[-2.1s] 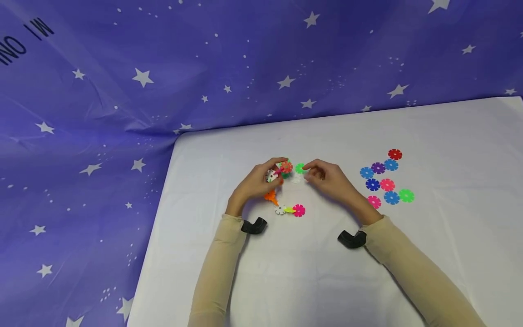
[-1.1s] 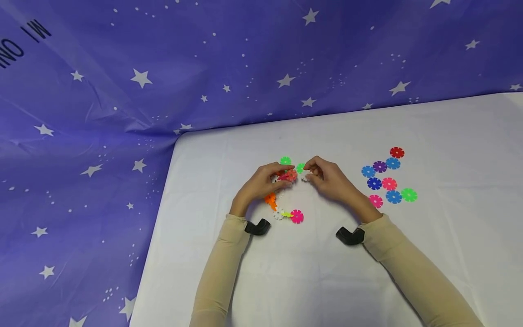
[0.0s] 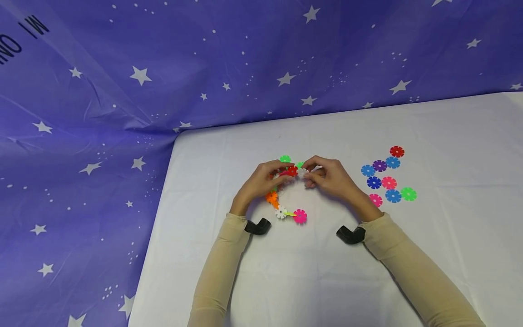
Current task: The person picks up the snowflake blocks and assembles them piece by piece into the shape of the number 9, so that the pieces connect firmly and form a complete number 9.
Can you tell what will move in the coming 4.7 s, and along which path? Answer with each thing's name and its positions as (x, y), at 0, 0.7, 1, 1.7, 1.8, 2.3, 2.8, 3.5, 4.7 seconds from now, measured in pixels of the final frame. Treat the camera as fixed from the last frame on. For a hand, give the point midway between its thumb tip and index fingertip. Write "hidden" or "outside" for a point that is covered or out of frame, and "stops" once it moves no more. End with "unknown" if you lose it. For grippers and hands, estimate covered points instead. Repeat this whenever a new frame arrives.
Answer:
white snowflake block: (302, 174) (301, 175) (300, 174) (289, 169) (289, 169) (290, 170) (291, 169) (293, 170) (268, 178)
light green snowflake block: (301, 166) (301, 166) (301, 166) (301, 166) (301, 169) (304, 166) (300, 168) (301, 170) (275, 172)
left hand: (291, 173) (293, 174) (293, 175) (287, 173) (287, 173) (288, 171) (289, 171) (291, 172) (274, 178)
right hand: (302, 173) (304, 177) (303, 176) (301, 168) (302, 170) (305, 166) (301, 167) (301, 168) (289, 180)

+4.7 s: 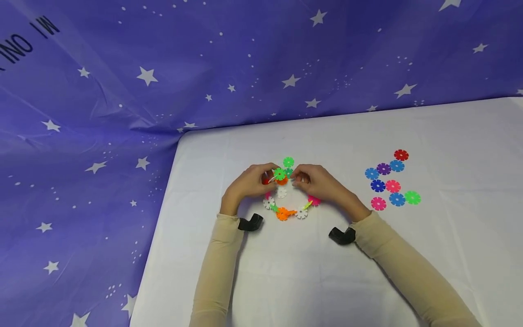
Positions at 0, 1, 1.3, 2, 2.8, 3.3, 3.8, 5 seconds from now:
light green snowflake block: (279, 174) (274, 175) (276, 176) (280, 177) (281, 177) (282, 178) (272, 180) (269, 180)
white snowflake block: (282, 192) (285, 188) (288, 180) (291, 174) (290, 177) (291, 177) (282, 179) (277, 177)
right hand: (292, 182) (284, 189) (288, 180) (291, 177) (290, 178) (291, 181) (292, 173) (288, 171)

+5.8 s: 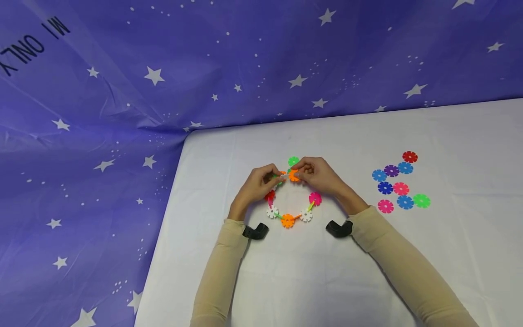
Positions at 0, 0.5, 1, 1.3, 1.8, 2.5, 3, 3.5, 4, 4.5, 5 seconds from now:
light green snowflake block: (278, 183) (277, 180) (273, 182) stops
white snowflake block: (285, 176) (286, 178) (281, 181) (278, 180) stops
orange snowflake block: (294, 175) (294, 175) (290, 178) (287, 177) stops

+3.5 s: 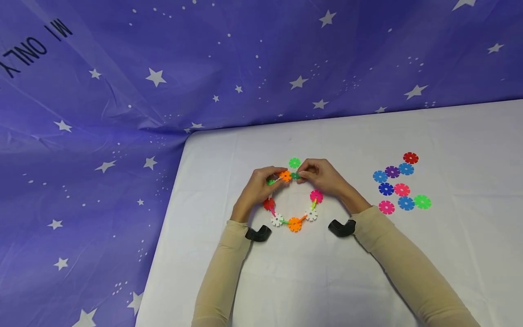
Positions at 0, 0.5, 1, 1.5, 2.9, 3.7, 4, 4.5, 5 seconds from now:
light green snowflake block: (294, 163) (294, 163) (294, 163) (294, 163) (294, 163) (294, 163) (294, 163) (295, 164) (292, 174)
right hand: (298, 174) (295, 174) (294, 176) (295, 176) (296, 174) (296, 176) (298, 175) (293, 163) (294, 174)

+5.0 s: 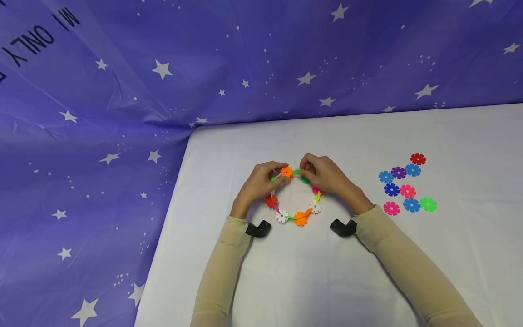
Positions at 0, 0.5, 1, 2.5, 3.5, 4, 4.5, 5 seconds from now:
light green snowflake block: (273, 179) (275, 180) (276, 179) (278, 192) (273, 197) (268, 198) (268, 196) (271, 194)
orange snowflake block: (287, 172) (288, 172) (290, 173) (282, 174) (275, 179) (269, 178) (275, 182) (279, 180)
teal green snowflake block: (305, 180) (305, 180) hidden (299, 172) (296, 176) (294, 187) stops
light green snowflake block: (297, 172) (298, 173) (299, 173) (290, 172) (284, 175) (278, 174) (281, 175) (287, 174)
left hand: (287, 174) (288, 174) (291, 174) (289, 176) (283, 175) (276, 177) (279, 178) (284, 178)
right hand: (299, 172) (299, 175) (299, 176) (300, 168) (294, 165) (287, 172) (296, 170) (296, 170)

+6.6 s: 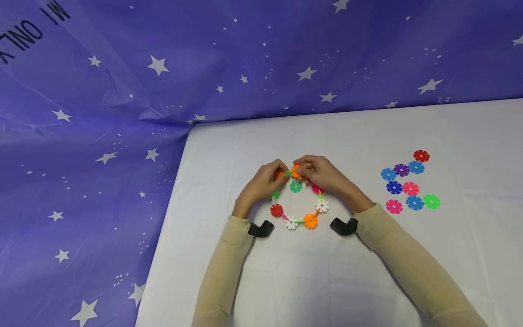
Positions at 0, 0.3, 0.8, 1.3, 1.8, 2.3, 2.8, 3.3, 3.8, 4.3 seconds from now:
light green snowflake block: (275, 193) (272, 195) (272, 197) (272, 196) (272, 196) (274, 198) (276, 203) stops
teal green snowflake block: (296, 186) (296, 186) (307, 170) (302, 172) (303, 172) (302, 172) (301, 174) (302, 175) (306, 180) (306, 181)
left hand: (287, 174) (284, 169) (291, 175) (291, 174) (290, 172) (292, 173) (296, 173) (296, 174) (298, 178) (300, 180)
right hand: (296, 168) (296, 186) (305, 175) (305, 178) (305, 178) (304, 178) (302, 178) (315, 181) (317, 188) (316, 187)

